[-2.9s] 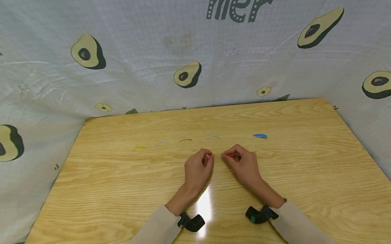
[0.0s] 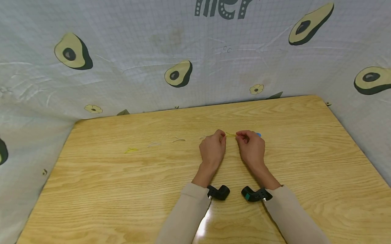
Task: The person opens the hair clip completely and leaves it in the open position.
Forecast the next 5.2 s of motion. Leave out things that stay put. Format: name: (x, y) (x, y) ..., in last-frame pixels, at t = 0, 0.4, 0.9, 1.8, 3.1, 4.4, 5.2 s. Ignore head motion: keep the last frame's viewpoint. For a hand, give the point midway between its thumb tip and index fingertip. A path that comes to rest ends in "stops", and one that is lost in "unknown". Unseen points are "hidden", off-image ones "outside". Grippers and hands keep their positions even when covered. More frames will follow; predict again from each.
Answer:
blue snap hair clip: (258, 135) (258, 135) (258, 135) (255, 133) (256, 137) (223, 150) (203, 161)
left hand: (223, 136) (222, 134) (235, 135) (249, 135) (248, 136) (215, 149) (194, 162)
right hand: (234, 135) (235, 134) (248, 128) (255, 133) (257, 137) (224, 150) (205, 162)

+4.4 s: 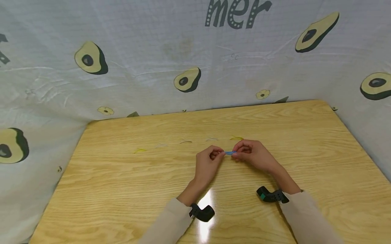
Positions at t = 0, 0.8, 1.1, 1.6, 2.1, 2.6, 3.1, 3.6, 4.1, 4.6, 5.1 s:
blue snap hair clip: (230, 153) (211, 164) (207, 168) (206, 171) (206, 172) (207, 172) (206, 173) (206, 172) (206, 171) (213, 162) (226, 155)
left hand: (222, 152) (202, 165) (198, 170) (198, 172) (197, 175) (197, 176) (197, 176) (198, 178) (198, 176) (206, 168) (218, 162)
right hand: (231, 153) (212, 165) (208, 169) (206, 172) (207, 172) (207, 172) (206, 173) (207, 173) (207, 171) (214, 162) (226, 153)

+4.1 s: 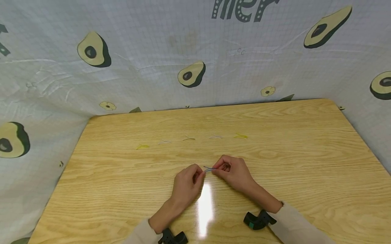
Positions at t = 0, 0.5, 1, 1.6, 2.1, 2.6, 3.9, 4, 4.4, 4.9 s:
blue snap hair clip: (210, 169) (218, 160) (230, 154) (246, 147) (255, 142) (263, 139) (267, 137) stops
left hand: (201, 174) (209, 166) (222, 160) (238, 153) (247, 146) (254, 142) (255, 138) stops
right hand: (210, 170) (218, 160) (231, 152) (247, 147) (257, 142) (264, 139) (268, 136) stops

